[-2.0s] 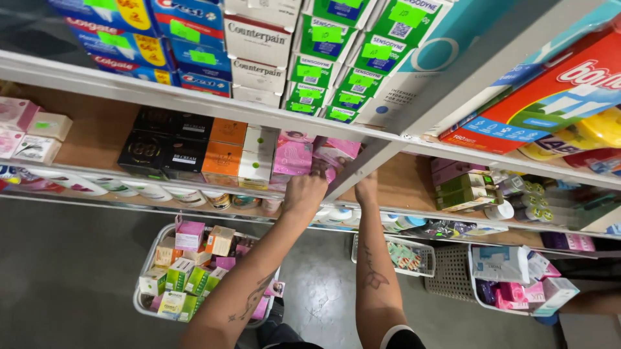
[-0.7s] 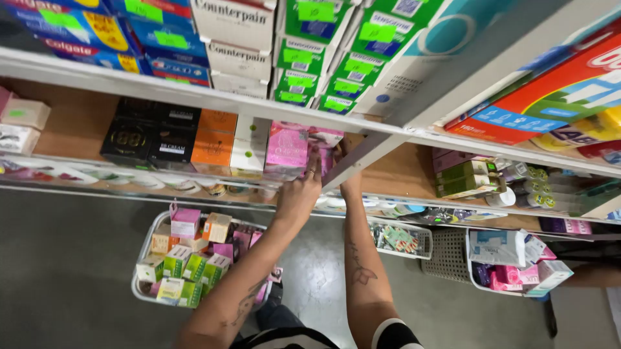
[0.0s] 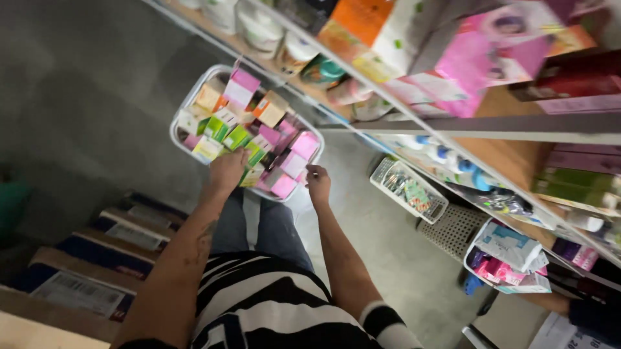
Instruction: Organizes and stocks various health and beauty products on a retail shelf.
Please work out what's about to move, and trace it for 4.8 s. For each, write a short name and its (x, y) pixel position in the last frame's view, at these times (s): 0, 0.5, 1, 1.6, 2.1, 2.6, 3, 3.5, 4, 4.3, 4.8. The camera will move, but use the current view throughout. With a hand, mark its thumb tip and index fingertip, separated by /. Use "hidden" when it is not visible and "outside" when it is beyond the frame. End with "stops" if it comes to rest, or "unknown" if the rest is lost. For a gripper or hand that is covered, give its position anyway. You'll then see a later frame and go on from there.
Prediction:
pink cream box: (293, 165) (295, 161) (279, 159) (406, 207) (513, 193) (517, 157) (530, 146) (537, 134) stops
left hand: (247, 153)/(240, 153) (224, 175)/(224, 173) (263, 172)/(261, 154) (392, 196)/(385, 167) (494, 126)/(476, 115) (526, 88)/(494, 92) (515, 94)/(497, 85) (507, 106)/(500, 97) (434, 87)/(431, 51) (437, 87)/(436, 54) (433, 84)/(432, 52)
right hand: (310, 173)/(308, 166) (303, 175)/(314, 175) (298, 163)/(296, 166) (384, 228)/(426, 197) (479, 209)/(490, 187) (490, 163)/(499, 133) (483, 155)/(493, 129) (473, 149)/(485, 130) (495, 163)/(468, 133) (480, 158)/(454, 131) (493, 169)/(467, 129)

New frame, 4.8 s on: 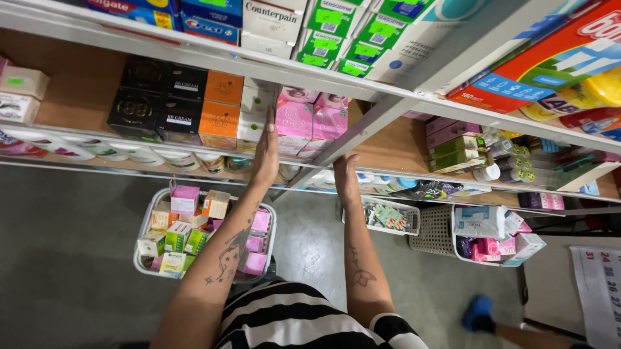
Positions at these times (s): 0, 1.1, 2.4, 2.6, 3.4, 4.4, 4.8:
pink cream box: (253, 264) (256, 249) (283, 148) (301, 124) (307, 109) stops
left hand: (270, 124)/(268, 107) (206, 265)/(205, 262) (283, 179)/(253, 127) (300, 156)/(275, 99) (282, 128)/(284, 111) (288, 133)/(280, 114) (290, 132)/(283, 115)
right hand: (358, 154)/(335, 138) (264, 247)/(266, 236) (302, 183)/(310, 162) (305, 169)/(323, 145) (313, 150)/(330, 126) stops

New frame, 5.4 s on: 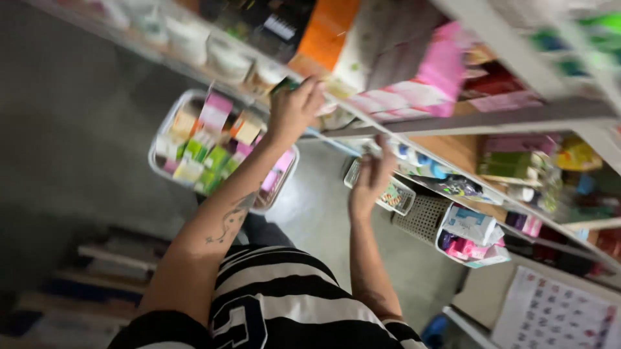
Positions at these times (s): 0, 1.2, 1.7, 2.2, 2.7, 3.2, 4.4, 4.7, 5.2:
pink cream box: (284, 160) (272, 199) (375, 209) (479, 154) (440, 102) (414, 98) (445, 114) stops
left hand: (321, 93)/(318, 91) (278, 195)/(273, 174) (384, 195)/(373, 185) (420, 133)/(413, 98) (418, 114)/(408, 74) (399, 93)/(397, 62) (295, 88)/(297, 91) (245, 186)/(244, 187) (253, 229)/(251, 230)
right hand: (366, 160)/(386, 140) (294, 194)/(291, 191) (358, 247)/(393, 197) (463, 171)/(506, 160) (461, 113)/(507, 111) (445, 93)/(447, 88) (432, 190)/(425, 181) (285, 211)/(282, 207) (266, 198)/(266, 195)

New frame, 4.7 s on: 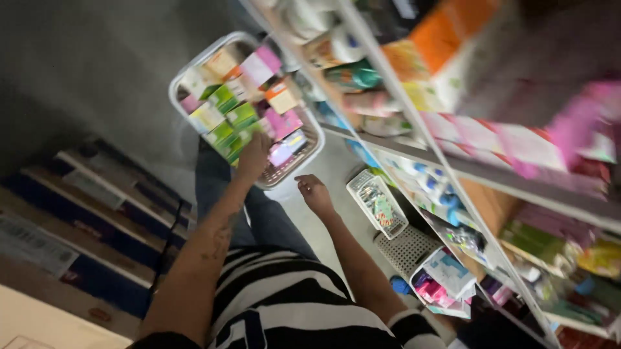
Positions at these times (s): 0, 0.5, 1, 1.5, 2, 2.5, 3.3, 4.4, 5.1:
pink cream box: (280, 154) (287, 145) (287, 149) (289, 183) (409, 195) (534, 193) (529, 148) (502, 115) (502, 115)
left hand: (268, 138)/(266, 139) (259, 187)/(256, 188) (266, 181)/(262, 180) (287, 195)/(285, 154) (424, 195)/(420, 168) (533, 157)/(549, 107) (561, 148)/(603, 118) (544, 116)/(537, 76) (519, 105)/(519, 64)
right hand: (304, 180)/(302, 174) (281, 158)/(282, 155) (282, 161)/(283, 157) (307, 179)/(301, 174) (394, 248)/(462, 211) (521, 218)/(582, 229) (539, 194)/(589, 170) (534, 181)/(540, 158) (535, 189)/(524, 162)

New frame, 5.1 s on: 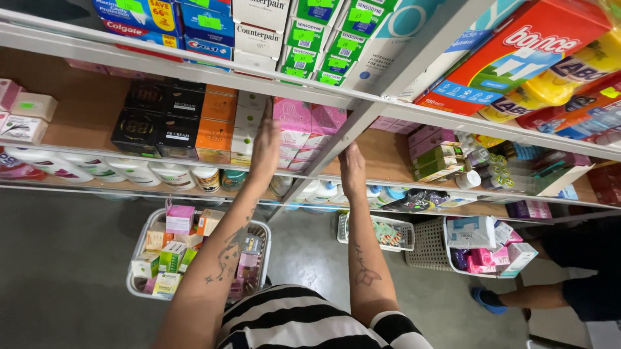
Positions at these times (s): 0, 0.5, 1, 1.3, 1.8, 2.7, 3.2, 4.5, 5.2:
pink cream box: (180, 219) (180, 219) (180, 219) (180, 219) (180, 219) (180, 219) (180, 219) (189, 227) (240, 210)
left hand: (275, 123)/(270, 107) (252, 121)/(258, 120) (260, 120)/(265, 120) (260, 118)/(265, 115) (284, 138)/(263, 108) (271, 156)/(252, 116) (195, 250)/(196, 252) (161, 273)/(158, 268) (236, 225)/(211, 187)
right hand: (356, 146)/(341, 138) (360, 149)/(337, 137) (354, 145)/(342, 139) (350, 145)/(340, 141) (349, 145)/(339, 142) (340, 147)/(332, 145) (267, 254)/(264, 258) (197, 238)/(195, 209) (227, 233)/(262, 195)

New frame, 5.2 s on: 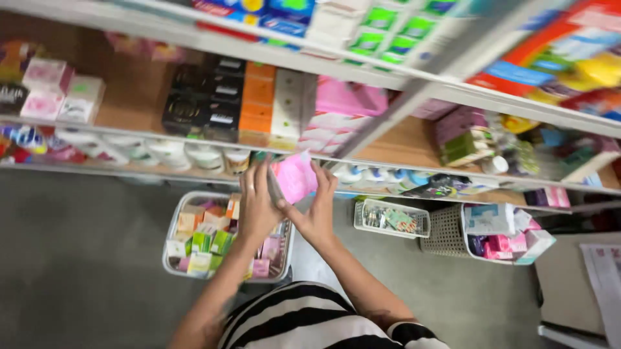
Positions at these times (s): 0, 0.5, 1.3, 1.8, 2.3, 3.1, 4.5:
pink cream box: (294, 178) (367, 133) (360, 105) (359, 99) (351, 93) (352, 97) (344, 103)
left hand: (285, 195)/(265, 155) (351, 156)/(358, 100) (345, 129)/(337, 85) (340, 123)/(330, 87) (331, 114)/(322, 88) (327, 111)/(322, 99) (344, 125)/(321, 102)
right hand: (279, 202)/(315, 163) (357, 158)/(402, 126) (358, 130)/(385, 102) (357, 118)/(392, 87) (357, 99)/(379, 84) (361, 104)/(378, 85) (412, 129)/(387, 131)

